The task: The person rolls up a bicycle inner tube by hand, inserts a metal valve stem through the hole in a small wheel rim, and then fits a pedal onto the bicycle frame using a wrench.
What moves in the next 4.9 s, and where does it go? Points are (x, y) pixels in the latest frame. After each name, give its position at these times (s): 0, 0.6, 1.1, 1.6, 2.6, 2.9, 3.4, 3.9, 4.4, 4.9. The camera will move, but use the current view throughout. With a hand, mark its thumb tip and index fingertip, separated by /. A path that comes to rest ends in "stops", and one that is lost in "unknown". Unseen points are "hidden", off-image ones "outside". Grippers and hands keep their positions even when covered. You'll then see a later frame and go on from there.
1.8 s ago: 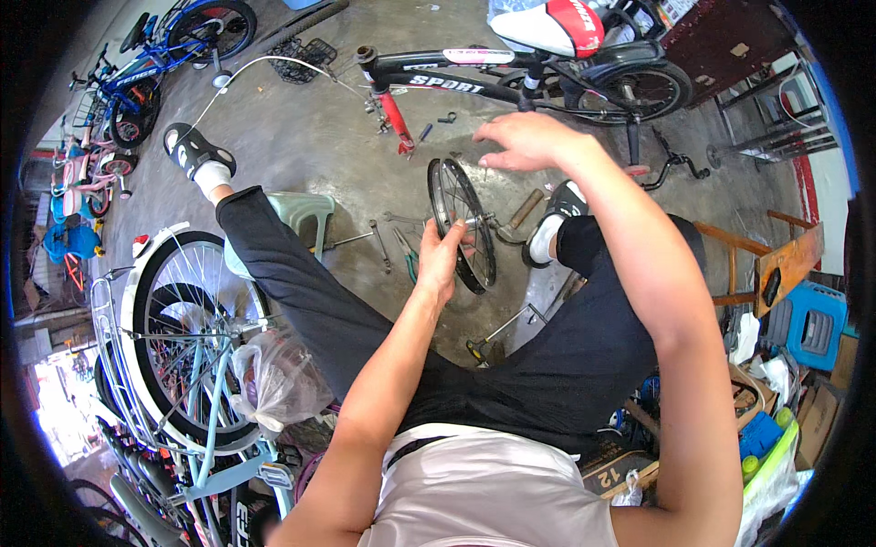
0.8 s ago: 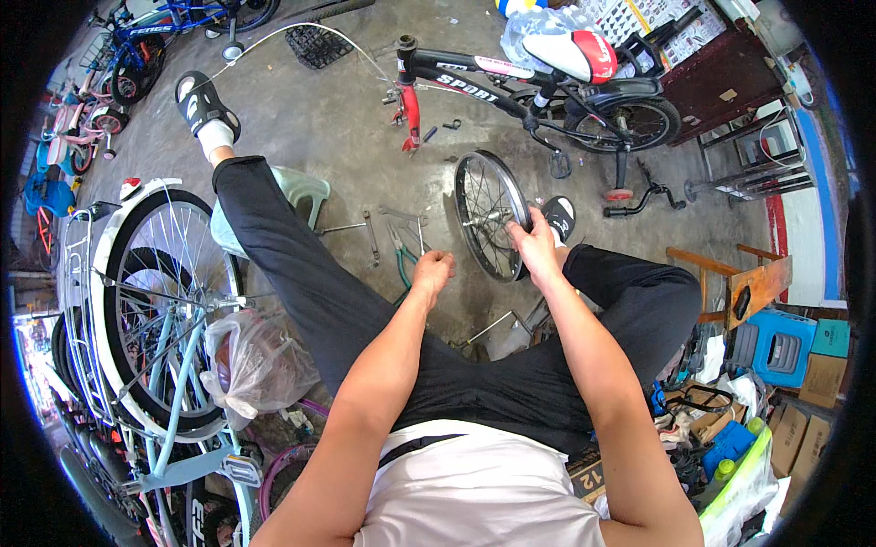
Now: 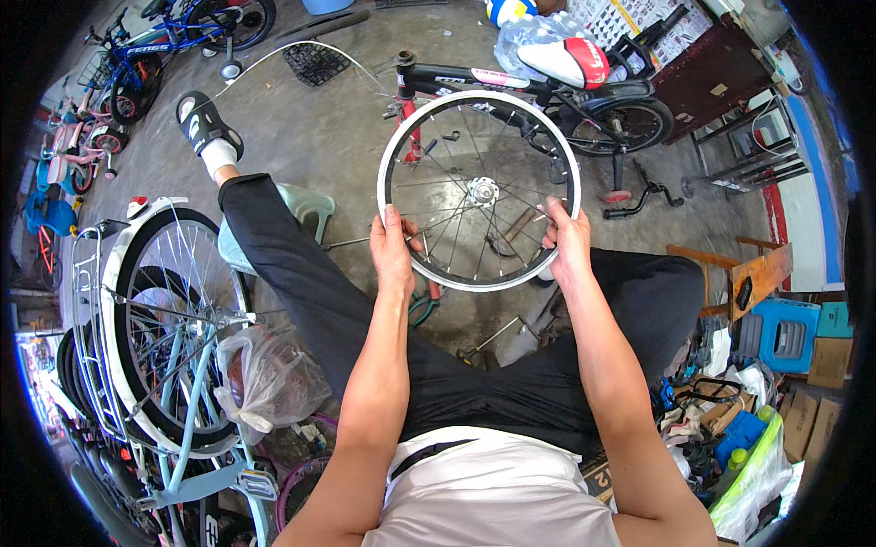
small spoked wheel rim: (479, 191) (480, 194) (482, 196) (486, 201) (492, 224) (490, 218) (487, 227) (484, 230) (492, 239) (498, 240)
left hand: (389, 207)/(402, 219) (368, 211)/(402, 215) (374, 206)/(405, 213) (399, 209)/(414, 219) (452, 238)/(459, 239) (422, 231)/(434, 235) (445, 249)/(452, 256) (449, 259)/(451, 265) (490, 279)/(485, 285) (502, 283)/(492, 285)
right hand: (552, 201)/(554, 204) (548, 208)/(547, 209) (551, 211)/(551, 214) (543, 221)/(543, 227) (518, 190)/(513, 199) (512, 193)/(507, 200) (498, 206)/(497, 207) (494, 215)/(494, 216) (517, 240)/(517, 239) (530, 245)/(529, 242)

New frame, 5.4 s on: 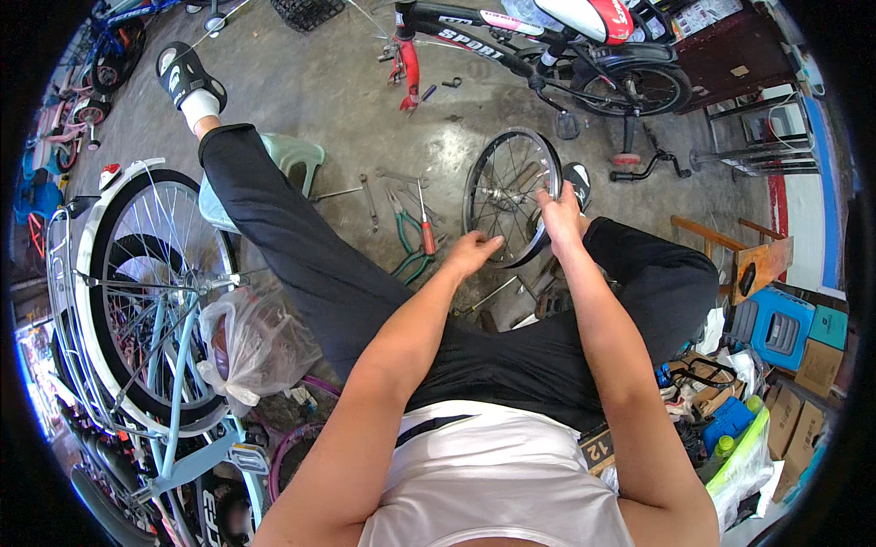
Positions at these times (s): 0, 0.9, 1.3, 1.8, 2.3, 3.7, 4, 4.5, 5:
small spoked wheel rim: (511, 197) (515, 190) (506, 184) (489, 192) (485, 200) (473, 191) (453, 181) (471, 178) (445, 198)
left hand: (500, 242)/(484, 237) (471, 224)/(465, 196) (460, 201)/(449, 187) (445, 171)/(453, 193) (446, 178)/(454, 199) (476, 212)/(482, 224) (462, 206)/(480, 213) (478, 184)/(450, 171) (452, 205)/(427, 209)
right hand: (537, 190)/(548, 186) (577, 192)/(577, 180) (566, 192)/(567, 178) (549, 212)/(548, 196) (536, 221)/(531, 205) (483, 215)/(499, 207) (471, 225)/(488, 211) (462, 240)/(479, 221) (451, 229)/(465, 244)

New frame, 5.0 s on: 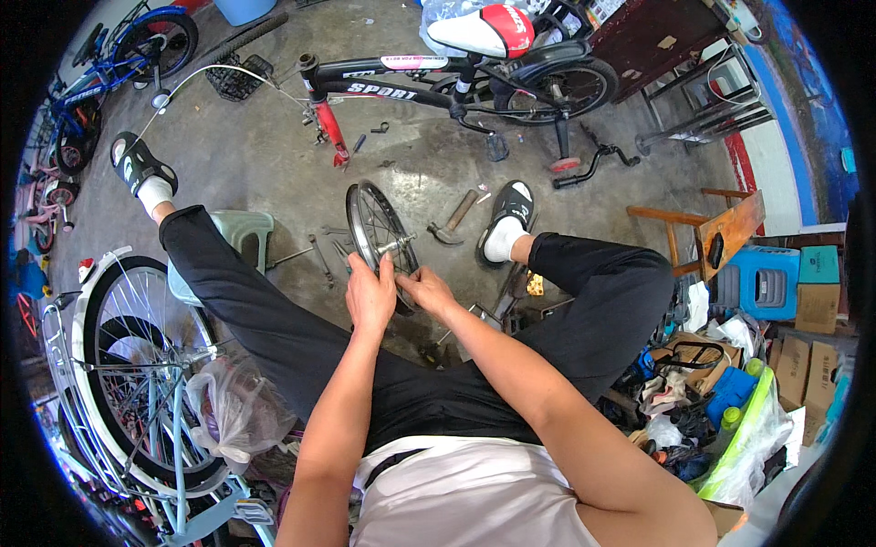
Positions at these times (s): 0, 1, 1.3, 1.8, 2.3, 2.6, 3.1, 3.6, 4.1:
small spoked wheel rim: (383, 246) (380, 243) (382, 242) (384, 241) (384, 240) (387, 238) (399, 211) (390, 217) (383, 229)
left hand: (386, 254)/(365, 261) (379, 245)/(361, 251) (383, 245)/(364, 250) (383, 242)/(362, 245) (383, 245)/(364, 245) (388, 239)/(367, 239) (416, 216)/(394, 218) (402, 212)/(381, 216) (376, 218)/(358, 223)
right hand: (396, 274)/(415, 284) (391, 272)/(393, 294) (394, 271)/(393, 291) (407, 284)/(419, 275) (407, 278)/(415, 268) (409, 275)/(414, 269) (417, 263)/(416, 264) (413, 262)/(415, 262) (414, 240)/(416, 258)

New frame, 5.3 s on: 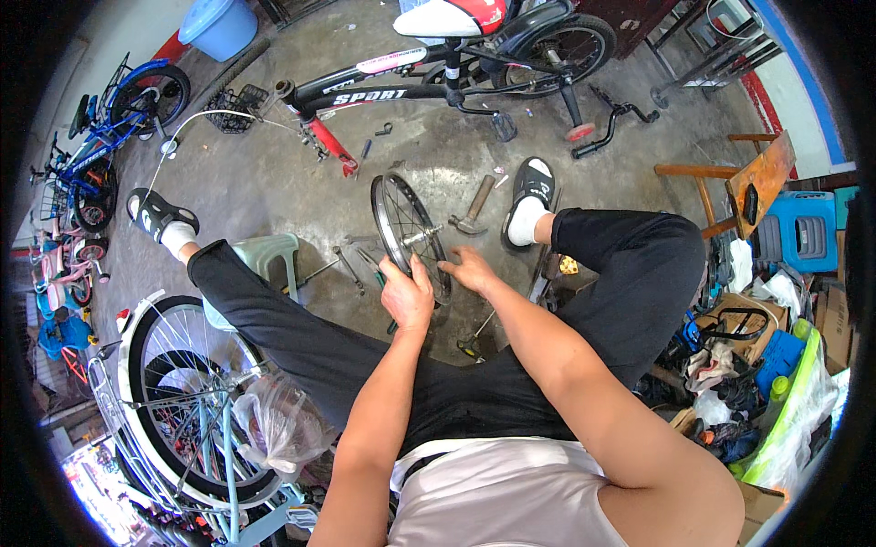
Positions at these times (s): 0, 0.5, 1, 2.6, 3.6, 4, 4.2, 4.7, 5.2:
small spoked wheel rim: (409, 238) (406, 240) (410, 239) (351, 203) (273, 201) (283, 195) (277, 187) (252, 167) (292, 89)
left hand: (414, 257)/(389, 256) (411, 260)/(386, 262) (443, 273)/(410, 271) (365, 220)/(344, 216) (260, 213)/(260, 222) (273, 222)/(284, 233) (270, 218)/(280, 227) (244, 205)/(259, 207) (270, 107)/(277, 119)
right hand: (440, 263)/(453, 250) (434, 274)/(438, 267) (450, 250)/(455, 236) (436, 166)/(423, 139) (416, 179)/(404, 156) (423, 190)/(409, 165) (424, 187)/(413, 162) (415, 196)/(402, 172) (443, 191)/(430, 168)

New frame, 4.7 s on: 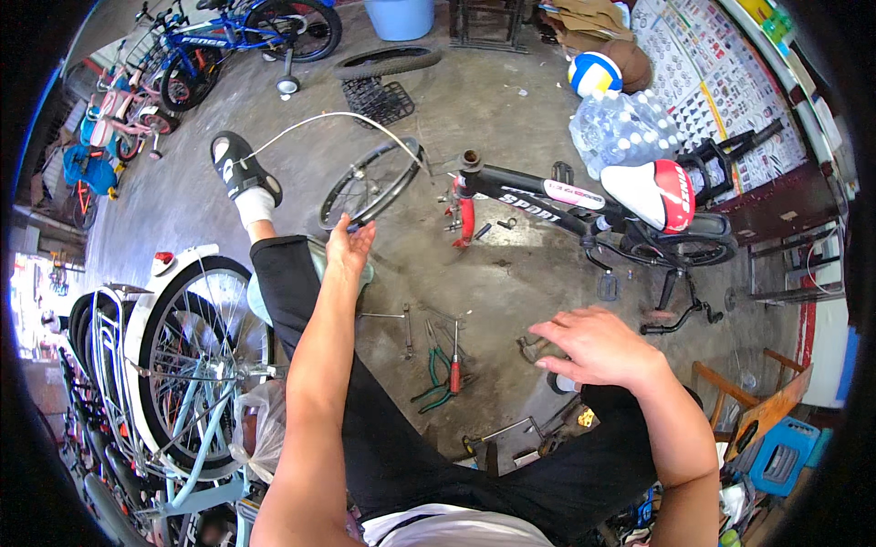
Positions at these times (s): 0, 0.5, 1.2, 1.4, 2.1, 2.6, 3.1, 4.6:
small spoked wheel rim: (371, 185) (446, 130) (469, 115) stops
metal tire levers: hidden hidden hidden hidden hidden hidden (450, 343) (575, 459)
left hand: (342, 214)/(353, 222) (417, 132)/(416, 147) (404, 239)/(407, 244) (473, 341)/(476, 346) (455, 359)/(455, 363) (478, 374)/(471, 372) (451, 356)/(447, 354) (664, 454)/(670, 438)
right hand: (544, 365)/(541, 332) (565, 369)/(562, 338) (569, 383)/(568, 347) (571, 393)/(572, 363) (672, 325)/(669, 303) (662, 333)/(658, 305) (663, 339)/(658, 310) (561, 468)/(558, 472)

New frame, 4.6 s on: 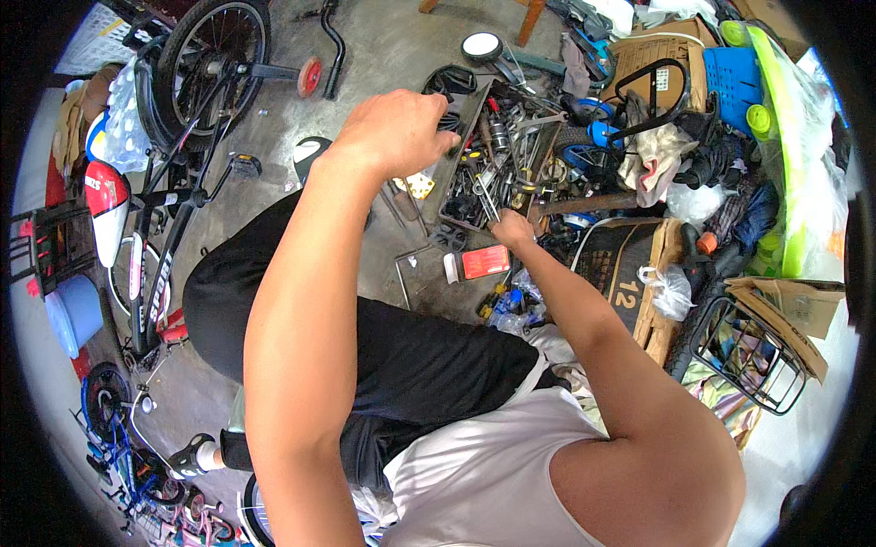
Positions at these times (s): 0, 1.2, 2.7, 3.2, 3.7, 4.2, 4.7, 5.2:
black and red child's bicycle frame: (185, 205) (185, 205) (185, 205) (185, 205) (183, 211) (191, 214) (213, 240) (203, 245)
small silver hand tool: hidden hidden hidden (163, 345) (145, 375) (163, 392) (223, 387) (205, 387)
left hand: (446, 138)/(429, 114) (443, 142)/(426, 121) (275, 12)/outside (170, 346)/(182, 351) (147, 367)/(161, 374) (170, 388)/(179, 390) (221, 370)/(230, 387) (209, 372)/(212, 386)
right hand: (489, 224)/(499, 223) (513, 160)/(512, 140) outside (64, 212)/(73, 187) (104, 164)/(125, 148) (105, 179)/(118, 165) (96, 228)/(111, 211) (93, 233)/(107, 220)

